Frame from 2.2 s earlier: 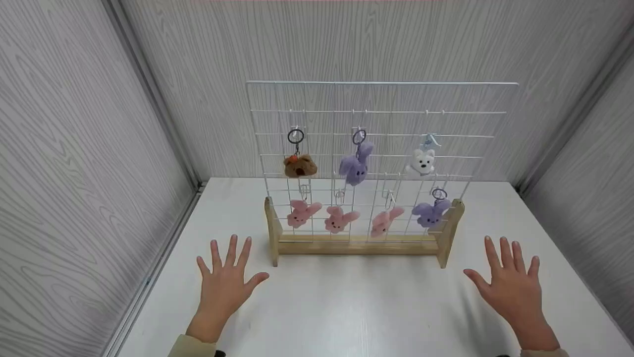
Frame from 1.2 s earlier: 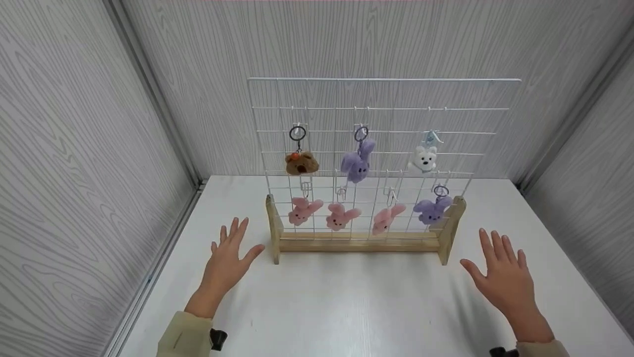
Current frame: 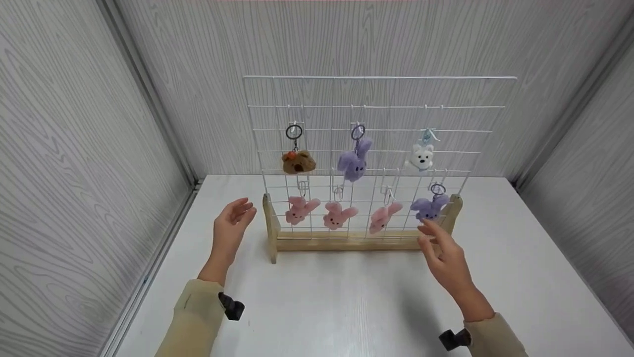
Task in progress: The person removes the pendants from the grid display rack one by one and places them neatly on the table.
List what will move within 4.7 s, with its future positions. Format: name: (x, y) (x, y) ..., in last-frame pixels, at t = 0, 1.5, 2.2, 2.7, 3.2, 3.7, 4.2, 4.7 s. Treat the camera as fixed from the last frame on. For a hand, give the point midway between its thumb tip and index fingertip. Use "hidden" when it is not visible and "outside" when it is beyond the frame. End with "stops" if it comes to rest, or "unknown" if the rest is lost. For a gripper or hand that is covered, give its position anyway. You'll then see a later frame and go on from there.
left hand: (249, 200) (263, 183) stops
right hand: (416, 224) (337, 169) (324, 152) (319, 145) (303, 132) (297, 129) (292, 128) (292, 128)

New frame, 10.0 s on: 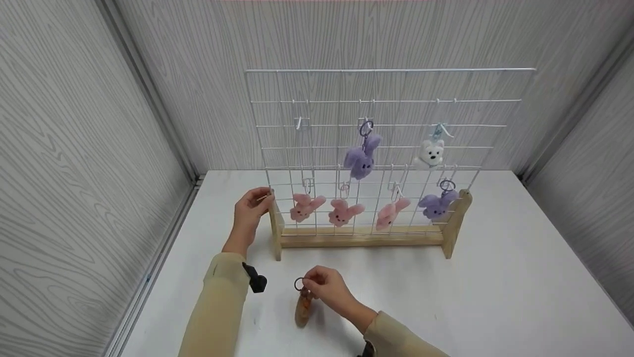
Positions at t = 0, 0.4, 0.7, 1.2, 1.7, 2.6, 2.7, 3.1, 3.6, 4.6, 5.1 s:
brown capybara plush keychain: (303, 309) (294, 304) (293, 296) stops
right hand: (299, 277) (293, 269) (293, 263) (296, 260) (295, 260) (304, 253) (305, 251) (308, 254) (333, 241) (390, 177) (391, 143)

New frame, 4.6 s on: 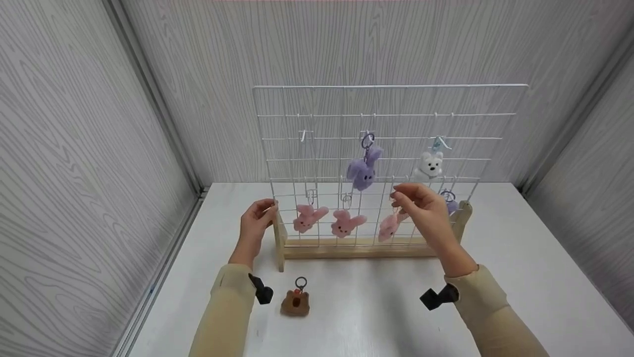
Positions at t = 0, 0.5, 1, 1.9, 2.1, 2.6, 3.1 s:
right hand: (390, 188) (391, 155) (382, 140) (362, 138) (361, 139) (366, 142) (368, 139)

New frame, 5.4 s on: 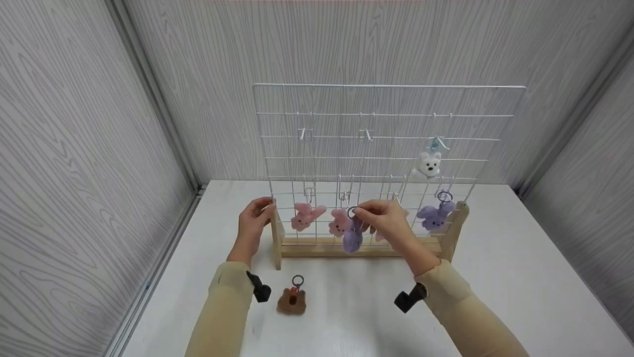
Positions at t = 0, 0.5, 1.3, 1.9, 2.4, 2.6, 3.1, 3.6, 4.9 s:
purple bunny plush keychain: (353, 237) (350, 254) (338, 290) (330, 298) stops
right hand: (350, 207) (347, 223) (335, 260) (327, 268) (322, 265) (322, 265) (325, 265) (322, 264) (341, 259)

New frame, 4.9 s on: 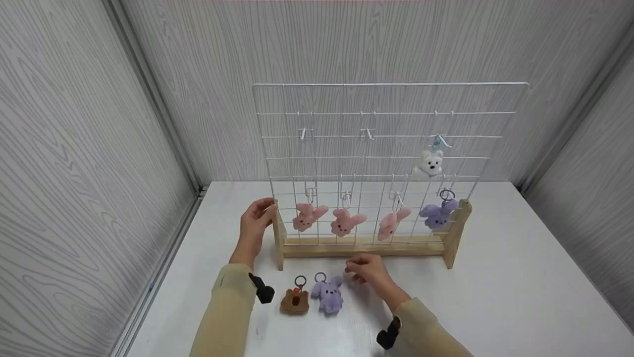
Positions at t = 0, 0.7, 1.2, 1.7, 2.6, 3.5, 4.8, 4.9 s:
right hand: (343, 259) (355, 259) (368, 254) (390, 242) (434, 203) (441, 147) (426, 144) (427, 144)

